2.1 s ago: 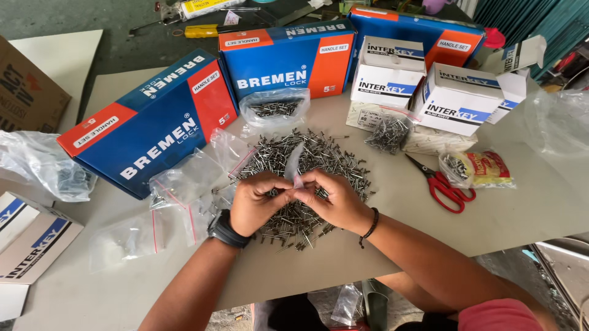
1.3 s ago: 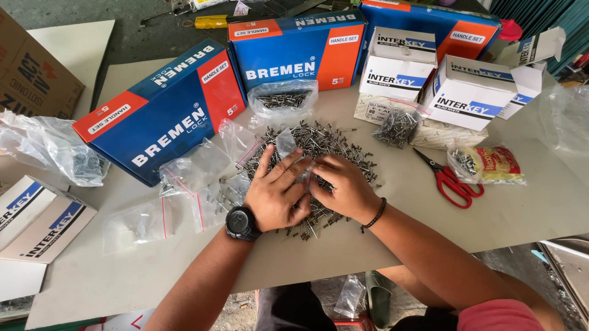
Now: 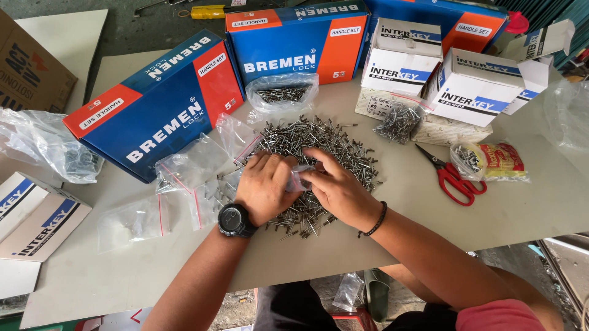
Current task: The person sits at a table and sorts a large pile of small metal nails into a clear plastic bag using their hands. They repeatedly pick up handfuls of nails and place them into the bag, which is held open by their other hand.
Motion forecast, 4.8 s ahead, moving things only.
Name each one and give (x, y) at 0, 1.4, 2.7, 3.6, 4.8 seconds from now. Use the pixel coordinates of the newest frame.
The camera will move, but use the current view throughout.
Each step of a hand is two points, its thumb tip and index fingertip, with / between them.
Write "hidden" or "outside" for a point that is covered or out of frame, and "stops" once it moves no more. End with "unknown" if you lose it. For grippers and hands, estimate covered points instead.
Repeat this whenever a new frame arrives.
small clear zip bag: (297, 178) (277, 166) (270, 156) (273, 160) (268, 157)
left hand: (302, 181)/(294, 165) (274, 170)/(276, 147) (290, 174)/(275, 142) (288, 172)/(279, 143) (287, 171)/(275, 140)
right hand: (313, 179)/(302, 178) (364, 176)/(369, 137) (316, 163)/(309, 136) (302, 144)/(300, 142) (289, 131)/(287, 126)

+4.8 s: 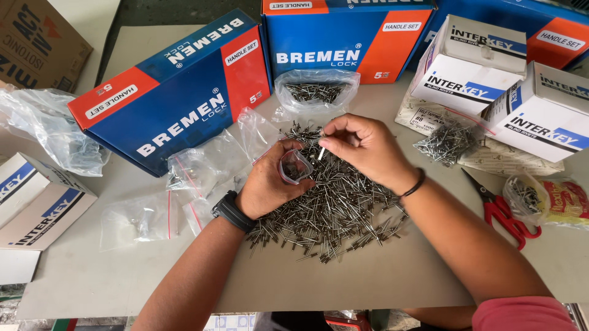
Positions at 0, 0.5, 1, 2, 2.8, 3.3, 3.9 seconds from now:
right hand: (325, 145)/(324, 138) (317, 180)/(320, 139) (330, 155)/(324, 152) (334, 163)/(329, 157) (321, 193)/(325, 165) (332, 158)/(325, 152) (326, 195)/(326, 161)

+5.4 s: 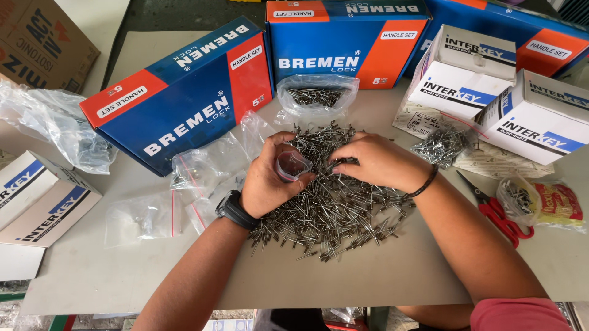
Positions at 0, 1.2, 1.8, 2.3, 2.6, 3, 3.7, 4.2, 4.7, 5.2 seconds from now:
pinch of metal nails: hidden hidden hidden hidden hidden hidden hidden hidden (327, 172) (304, 168)
left hand: (313, 179)/(294, 138) (315, 182)/(297, 138) (312, 180)/(295, 138) (313, 183)/(297, 139) (311, 179)/(293, 138) (311, 175)/(289, 132) (312, 177)/(279, 121) (313, 183)/(305, 147) (314, 179)/(302, 157) (314, 184)/(303, 163)
right hand: (335, 166)/(333, 156) (320, 148)/(316, 114) (330, 161)/(326, 160) (315, 151)/(305, 143) (329, 187)/(322, 162) (330, 163)/(327, 159) (313, 158)/(310, 147) (326, 200)/(329, 166) (336, 171)/(334, 165) (313, 172)/(302, 154)

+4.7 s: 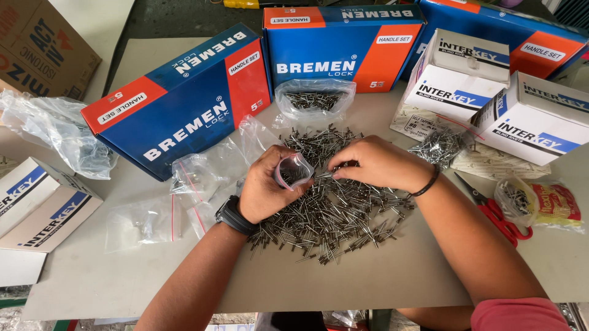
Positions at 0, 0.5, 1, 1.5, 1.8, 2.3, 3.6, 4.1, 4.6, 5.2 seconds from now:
small clear zip bag: (294, 172) (295, 175) (273, 158) (296, 173) (295, 175) (265, 153) (288, 167) (253, 150) (291, 168) (275, 159)
pinch of metal nails: (324, 175) (301, 172) hidden hidden hidden hidden hidden hidden hidden hidden
pinch of metal nails: hidden hidden hidden (328, 166) (300, 169) hidden hidden hidden hidden hidden
left hand: (311, 182)/(299, 160) (311, 187)/(300, 167) (300, 169)/(287, 152) (314, 184)/(302, 161) (314, 185)/(303, 163) (289, 157)/(277, 146) (306, 179)/(296, 160) (273, 149)/(273, 144) (310, 182)/(299, 163) (298, 165)/(284, 152)
right hand: (333, 174)/(331, 168) (310, 175)/(298, 158) (312, 193)/(306, 184) (338, 165)/(331, 160) (307, 169)/(298, 155) (324, 192)/(322, 180) (315, 151)/(307, 135) (325, 193)/(322, 187) (326, 155)/(319, 148) (363, 199)/(361, 151)

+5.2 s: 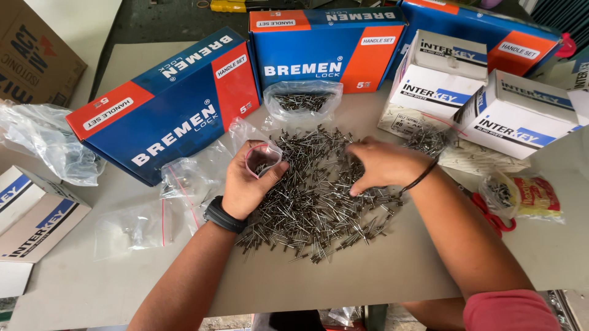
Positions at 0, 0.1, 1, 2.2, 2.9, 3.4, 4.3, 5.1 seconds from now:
small clear zip bag: (263, 160) (265, 161) (275, 166) (277, 167) (275, 172) (266, 160) (273, 172) (269, 163)
left hand: (287, 165)/(273, 152) (290, 167)/(276, 153) (296, 173)/(283, 157) (296, 176)/(285, 164) (299, 181)/(288, 164) (286, 167)/(274, 155) (296, 179)/(286, 160) (289, 171)/(277, 155)
right hand: (351, 197)/(349, 150) (340, 189)/(329, 160) (324, 159)/(318, 155) (315, 173)/(315, 169) (284, 169)/(271, 156) (307, 185)/(304, 178) (284, 166)/(275, 157) (302, 147)/(290, 132)

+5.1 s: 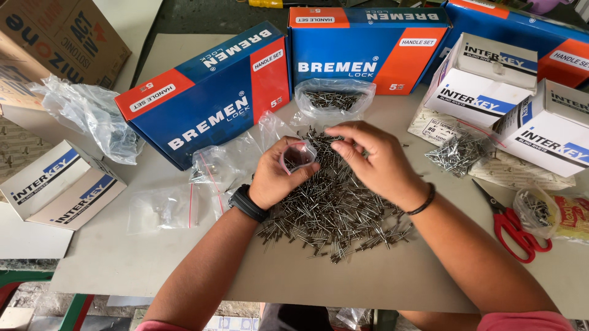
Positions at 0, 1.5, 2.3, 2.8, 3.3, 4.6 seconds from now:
pinch of metal nails: hidden hidden (334, 161) (327, 144) hidden hidden
left hand: (317, 166)/(307, 150) (324, 176)/(314, 155) (326, 177)/(315, 158) (325, 177)/(316, 157) (321, 169)/(309, 150) (322, 175)/(312, 153)
right hand: (335, 143)/(324, 127) (361, 196)/(361, 144) (347, 165)/(340, 157) (337, 147)/(327, 131) (336, 199)/(335, 155) (344, 144)/(333, 131)

